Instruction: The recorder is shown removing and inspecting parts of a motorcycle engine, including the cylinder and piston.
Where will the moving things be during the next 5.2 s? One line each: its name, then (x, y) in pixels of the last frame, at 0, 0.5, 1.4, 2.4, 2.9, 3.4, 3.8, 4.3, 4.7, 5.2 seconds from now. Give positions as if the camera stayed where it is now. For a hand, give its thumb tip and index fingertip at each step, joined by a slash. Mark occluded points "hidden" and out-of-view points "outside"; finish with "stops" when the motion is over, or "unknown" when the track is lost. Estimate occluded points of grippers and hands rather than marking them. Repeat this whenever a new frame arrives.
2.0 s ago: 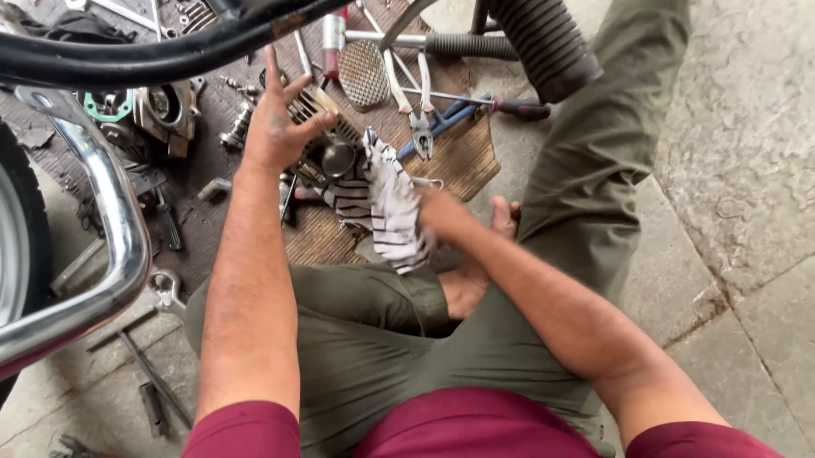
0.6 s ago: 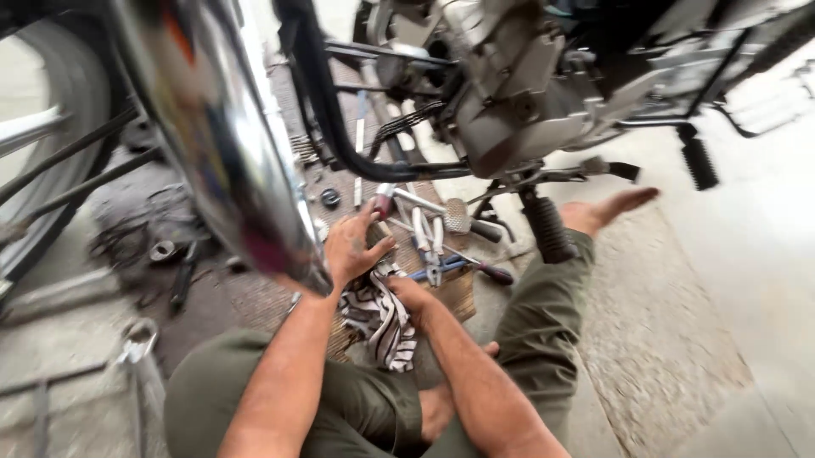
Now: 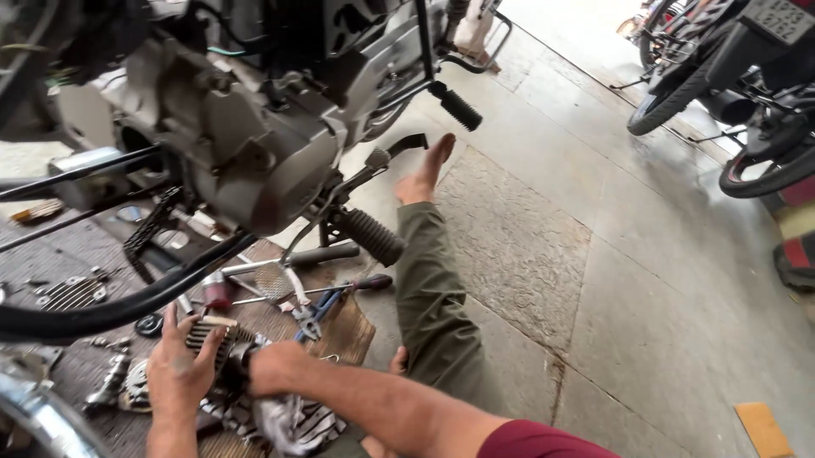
finned engine cylinder block: (219, 350) (211, 366) (234, 373) (217, 395) (233, 401) (207, 378) (212, 370) (255, 383) stops
white rag with dark stripes: (290, 417) (271, 414) (288, 402) (287, 413) (288, 415) (287, 410) (328, 359) (311, 402) (295, 397) (301, 432)
left hand: (223, 331)/(176, 303) (220, 341)/(183, 310) (243, 327)/(199, 330) (228, 426)/(237, 385) (258, 394)/(174, 344) (187, 438)/(178, 347) (183, 348)/(150, 337) (242, 353)/(245, 345) (256, 356)/(256, 350) (249, 356)/(249, 353)
right hand: (257, 384)/(266, 376) (264, 398)/(256, 405) (303, 384)/(299, 380) (309, 387)/(298, 377) (312, 392)/(296, 382) (307, 394)/(295, 384) (377, 358)/(345, 344) (333, 415)/(327, 403) (290, 424)/(291, 417) (240, 449)/(231, 432)

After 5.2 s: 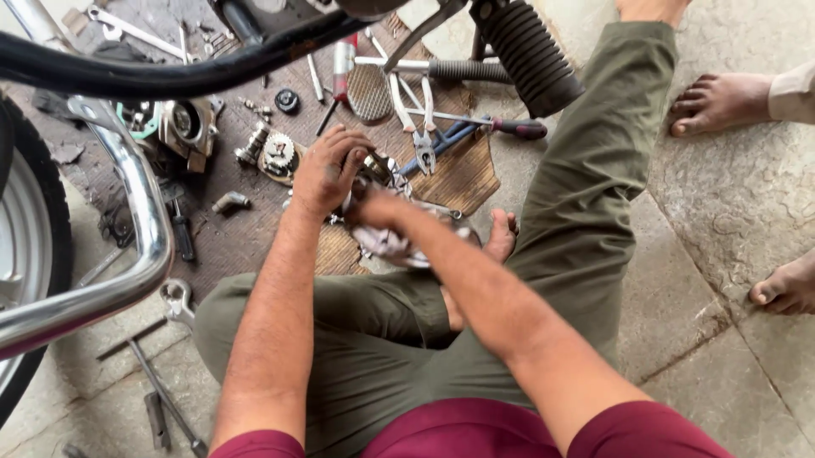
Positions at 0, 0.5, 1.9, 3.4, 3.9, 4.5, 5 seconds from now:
finned engine cylinder block: (365, 176) (356, 177) (360, 180) (343, 175) (362, 164) (354, 156) (339, 153)
white rag with dark stripes: (397, 235) (416, 236) (387, 235) (394, 227) (382, 230) (385, 228) (387, 224)
left hand: (365, 147)/(366, 143) (355, 149)/(346, 119) (352, 153)/(357, 140) (315, 131)/(312, 114) (372, 124)/(361, 124) (343, 141)/(343, 122) (289, 142)/(279, 113)
right hand: (344, 224)/(342, 206) (418, 218)/(406, 210) (372, 230)/(375, 210) (391, 258)/(378, 236) (396, 259)/(378, 235) stops

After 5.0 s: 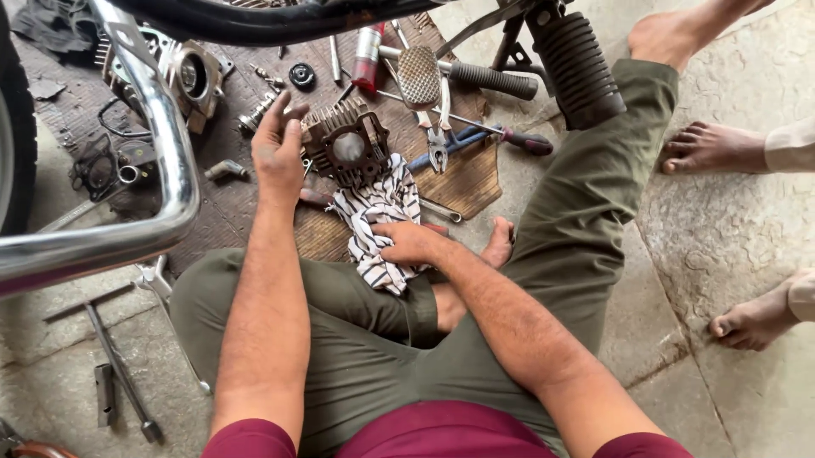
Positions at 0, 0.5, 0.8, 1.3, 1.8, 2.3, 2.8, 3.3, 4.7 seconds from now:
finned engine cylinder block: (346, 146) (356, 145) (382, 141) (372, 156) (376, 155) (375, 154) (373, 153) (369, 156) (353, 160)
white rag with dark stripes: (379, 224) (382, 227) (380, 232) (378, 239) (377, 239) (380, 238) (378, 241) (372, 246) (357, 251)
left hand: (298, 127)/(292, 96) (352, 136)/(324, 102) (375, 182)/(363, 121) (339, 193)/(333, 177) (372, 174)/(365, 167) (374, 174)/(360, 172) (374, 168)/(362, 168) (370, 168)/(360, 165) (375, 166)/(324, 109)

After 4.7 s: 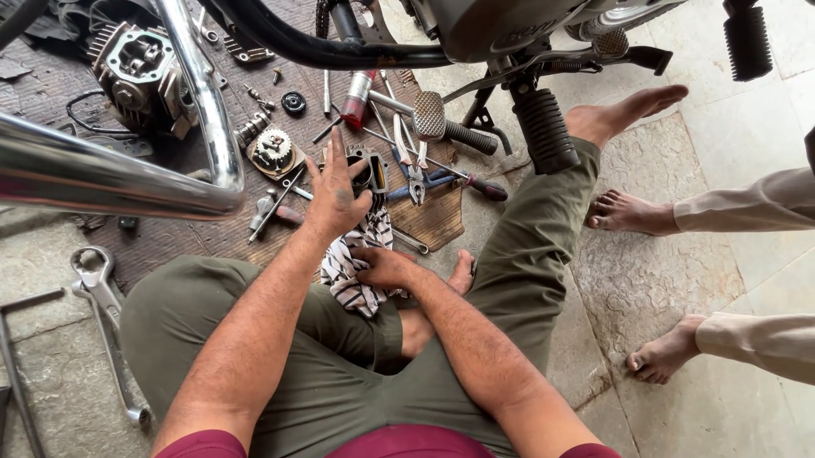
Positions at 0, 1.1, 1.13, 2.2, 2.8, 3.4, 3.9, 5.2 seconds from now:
finned engine cylinder block: (364, 178) (340, 182) stops
pink-handled pliers: (413, 168) (413, 168) (413, 168) (413, 168) (413, 168) (395, 160) (488, 157) (446, 172)
left hand: (366, 190)/(333, 130) (318, 175)/(294, 119) (315, 174)/(292, 119) (287, 125)/(279, 126) (268, 129)/(266, 127) (244, 137)/(237, 133) (196, 125)/(196, 130) (244, 168)/(241, 162)
right hand: (361, 279)/(349, 253) (362, 272)/(350, 251) (363, 268)/(352, 249) (437, 249)/(456, 220) (430, 272)/(409, 260) (383, 191)/(409, 157) (513, 167)/(499, 170) (465, 193)/(462, 183)

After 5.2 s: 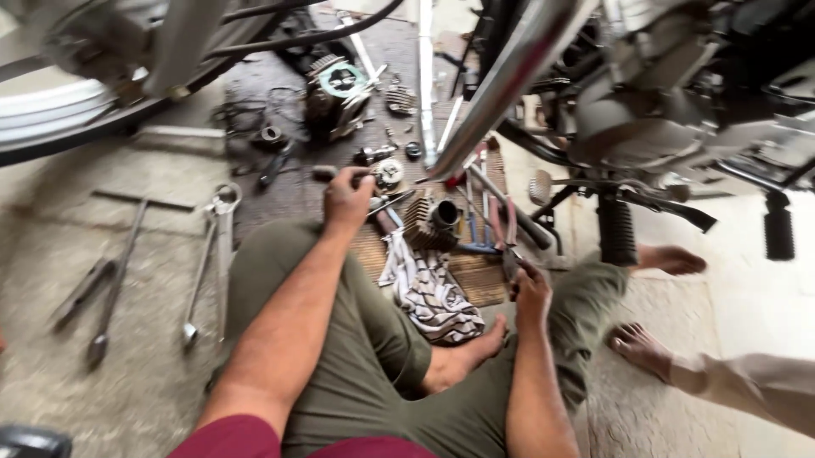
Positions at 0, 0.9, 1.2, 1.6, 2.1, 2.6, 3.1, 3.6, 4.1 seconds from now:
left hand: (371, 177)/(368, 172) (360, 166)/(359, 164) (372, 170)/(370, 165) (384, 164)/(383, 159) (368, 163)/(369, 162) (376, 156)/(379, 160) (386, 172)/(384, 168) (396, 182)/(394, 179) (402, 184)/(401, 182)
right hand: (522, 271)/(520, 261) (513, 260)/(515, 253) (546, 267)/(541, 261) (522, 255)/(516, 250) (531, 260)/(520, 248) (594, 224)/(582, 204) (505, 304)/(495, 294) (482, 303)/(473, 297) (465, 298)/(457, 294)

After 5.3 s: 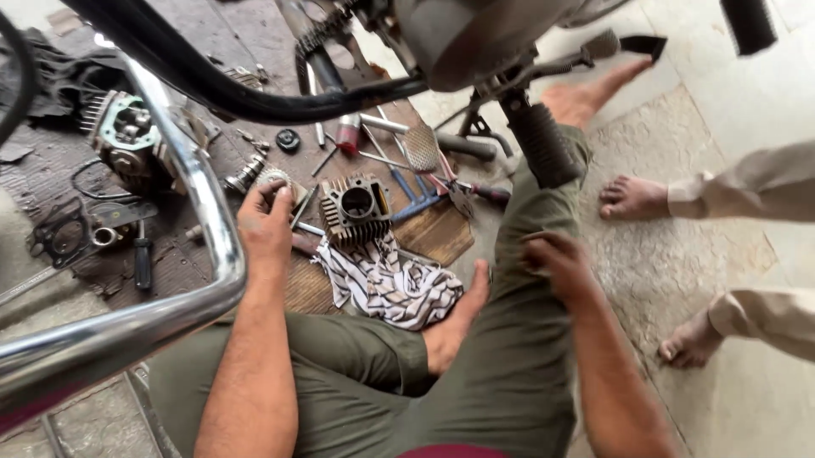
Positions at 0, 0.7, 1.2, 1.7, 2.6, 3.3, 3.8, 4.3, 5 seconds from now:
left hand: (281, 192)/(279, 185) (588, 250)/(587, 241) (355, 195)/(350, 188) (312, 200)/(309, 194) (319, 198)/(316, 192) (282, 200)/(306, 191) (303, 199)/(310, 190) (305, 194)/(299, 191) (310, 191)/(303, 183)
right hand: (532, 244)/(523, 242) outside (735, 393)/(742, 391) (525, 227)/(524, 216) (466, 256)/(466, 247) (459, 258)/(457, 249) (454, 258)/(453, 249) (451, 262)/(450, 253) (357, 85)/(352, 69)

